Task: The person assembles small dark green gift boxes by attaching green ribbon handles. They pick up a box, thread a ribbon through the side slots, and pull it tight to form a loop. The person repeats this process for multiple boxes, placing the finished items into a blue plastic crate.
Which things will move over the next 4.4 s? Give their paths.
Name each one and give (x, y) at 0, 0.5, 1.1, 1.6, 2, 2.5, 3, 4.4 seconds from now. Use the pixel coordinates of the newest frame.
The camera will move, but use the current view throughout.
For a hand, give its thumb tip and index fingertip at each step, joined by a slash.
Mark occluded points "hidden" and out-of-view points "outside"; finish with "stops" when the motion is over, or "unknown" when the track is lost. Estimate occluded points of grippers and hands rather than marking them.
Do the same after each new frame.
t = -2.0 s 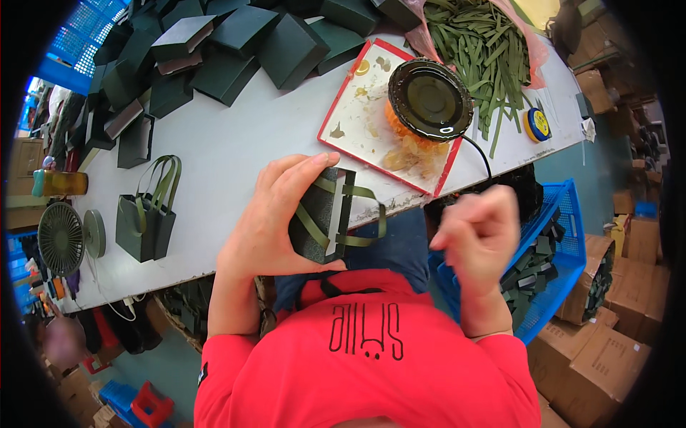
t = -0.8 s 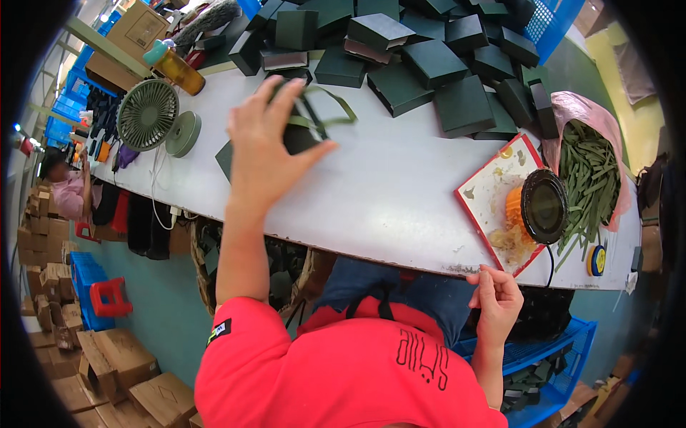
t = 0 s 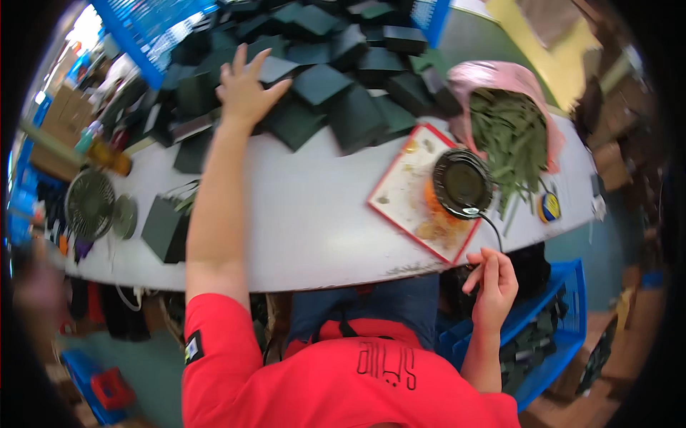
dark green gift box: (274, 71) (258, 118) (304, 217) (328, 214) stops
left hand: (281, 86)/(263, 55) (263, 145)/(250, 112) (297, 245)/(293, 211) (434, 293)/(446, 284) (475, 301)/(488, 292) (466, 312)/(470, 306) (470, 304)/(476, 296) (398, 307)/(405, 303)
right hand: (490, 255)/(480, 251) (533, 241)/(527, 249) (540, 240)/(530, 250) (527, 286)/(496, 304) (478, 290)/(452, 298) (482, 287)/(461, 302) (484, 307)/(455, 307) (514, 232)/(513, 224)

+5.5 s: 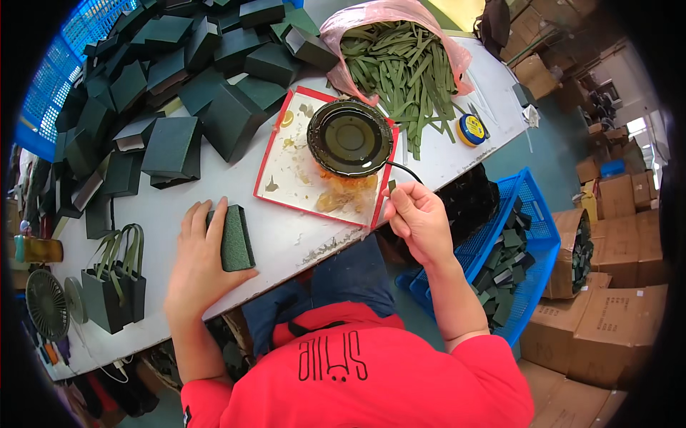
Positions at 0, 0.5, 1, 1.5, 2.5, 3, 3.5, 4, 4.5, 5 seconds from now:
dark green gift box: (230, 238) (238, 241) (240, 241) (273, 266) (289, 270) (276, 258) (250, 263) (269, 263) (270, 263) (275, 264)
green ribbon strip: (390, 190) (383, 174) (380, 179) (307, 285) (314, 281) (314, 272) (339, 249) (337, 253) (344, 252) (335, 267)
left hand: (245, 274)/(222, 199) (251, 277)/(228, 202) (254, 274)/(229, 203) (294, 296)/(283, 209) (301, 290)/(300, 220) (298, 286)/(279, 203) (267, 301)/(239, 221) (285, 299)/(262, 220) (286, 298)/(263, 220) (294, 303)/(275, 216)
right hand: (398, 191)/(387, 193) (382, 172)/(378, 182) (389, 175)/(387, 184) (322, 284)/(328, 287) (311, 284)/(321, 293) (323, 284)/(307, 291) (411, 208)/(394, 200) (384, 178)/(374, 185) (376, 171)/(371, 185) (362, 220)/(359, 226)

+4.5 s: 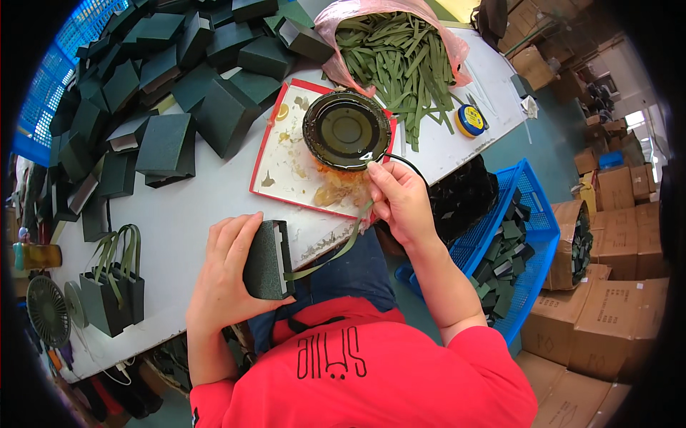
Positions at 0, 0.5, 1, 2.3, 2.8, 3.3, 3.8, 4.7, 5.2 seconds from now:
dark green gift box: (268, 260) (276, 261) (287, 269) (276, 266) (280, 270) (292, 274) (235, 243) (168, 232) (210, 241)
green ribbon strip: (343, 247) (340, 262) (331, 289) (326, 271) (335, 284) (323, 287) (308, 229) (243, 240) (212, 245)
green ribbon strip: hidden hidden hidden hidden hidden hidden hidden (419, 111) (448, 157)
left hand: (286, 295)/(259, 216) (294, 300)/(272, 212) (302, 305)/(289, 216) (293, 302)/(280, 217) (294, 308)/(285, 222) (296, 299)/(298, 226) (256, 280)/(218, 201) (187, 250)/(169, 266) (227, 277)/(211, 212)
right hand: (374, 164)/(370, 178) (361, 214)/(358, 220) (315, 244)/(320, 252) (320, 249)/(320, 231) (325, 264)/(321, 250) (302, 248)/(322, 256) (414, 167)/(412, 170) (421, 99)/(419, 90) (452, 130)/(441, 140)

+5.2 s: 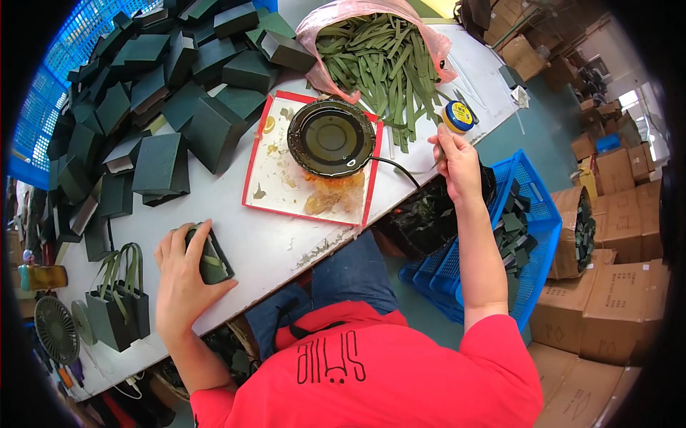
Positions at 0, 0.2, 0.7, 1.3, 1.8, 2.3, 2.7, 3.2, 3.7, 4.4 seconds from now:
dark green gift box: (208, 255) (234, 271) (325, 315) (279, 289) (233, 255) (233, 254) (262, 264) (271, 270) (272, 263) (258, 268)
green ribbon strip: (210, 259) (221, 271) (306, 302) (276, 301) (237, 257) (236, 257) (256, 269) (266, 273) (272, 269) (250, 275)
green ribbon strip: (437, 156) (420, 178) (342, 249) (371, 196) (358, 173) (364, 182) (310, 272) (300, 288) (304, 276) (324, 260)
left hand: (227, 289)/(207, 227) (259, 316)/(227, 231) (305, 366)/(359, 265) (299, 334)/(283, 242) (252, 287)/(231, 220) (254, 283)/(229, 220) (283, 297)/(261, 220) (288, 304)/(275, 224) (288, 292)/(276, 224) (281, 303)/(251, 226)
right hand: (440, 129)/(429, 140) (443, 155)/(427, 162) (366, 279)/(356, 269) (372, 200)/(364, 207) (364, 171)/(363, 182) (368, 174)/(368, 183) (317, 274)/(320, 276) (296, 289)/(311, 294) (299, 281)/(303, 283) (360, 230)/(337, 222)

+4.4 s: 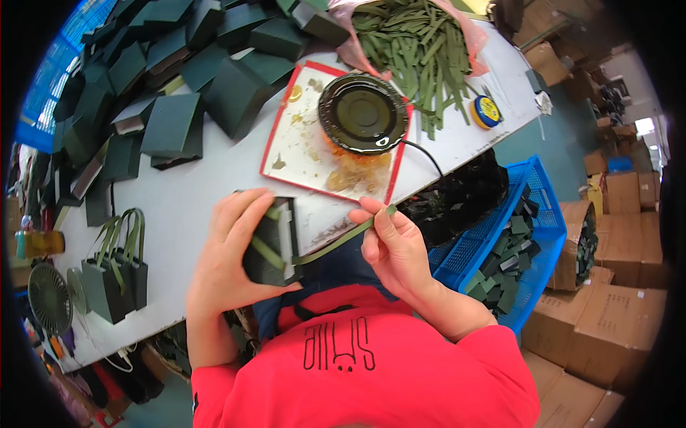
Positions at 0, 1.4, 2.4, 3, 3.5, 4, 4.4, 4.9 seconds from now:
dark green gift box: (272, 242) (269, 244) (289, 265) (296, 272) (294, 267) (234, 219) (148, 221) (140, 344)
green ribbon strip: (263, 249) (262, 251) (281, 268) (296, 281) (289, 272) (236, 226) hidden hidden
green ribbon strip: (341, 240) (339, 229) (323, 289) (343, 295) (331, 282) (299, 208) (170, 174) (126, 300)
left hand: (292, 281)/(270, 196) (285, 282)/(269, 203) (300, 295)/(303, 212) (293, 299)/(319, 236) (298, 297)/(307, 221) (260, 255)/(234, 183) (174, 225)/(137, 198) (154, 342)/(123, 333)
right hand: (383, 211)/(358, 201) (385, 152)/(375, 166) (324, 246)/(331, 254) (322, 251)/(324, 262) (323, 242)/(323, 260) (368, 206)/(359, 201) (388, 190)/(380, 185) (404, 175)/(392, 171)

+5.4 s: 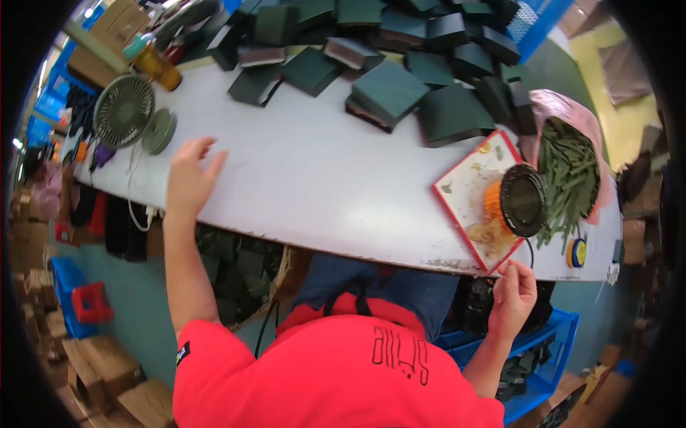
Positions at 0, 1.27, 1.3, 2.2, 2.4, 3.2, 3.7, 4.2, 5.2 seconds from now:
dark green gift box: (453, 114) (346, 183) (345, 180) (412, 312) (443, 313) (381, 210) (378, 207) (381, 209) (420, 258)
green ribbon strip: hidden (544, 233) (544, 232) (490, 281) (466, 273) (519, 253) (517, 241) (519, 246) (422, 285)
left hand: (222, 156)/(213, 145) (339, 216)/(380, 165) (343, 213)/(374, 158) (390, 332)/(452, 269) (416, 341)/(479, 288) (370, 239)/(409, 181) (369, 234)/(401, 177) (371, 237)/(403, 177) (405, 279)/(468, 232)
right hand: (511, 268)/(510, 261) (548, 231)/(554, 219) (546, 229)/(553, 217) (489, 306)/(489, 297) (463, 310)/(462, 297) (523, 255)/(515, 250) (522, 239)/(515, 245) (524, 247)/(519, 252) (421, 285)/(425, 297)

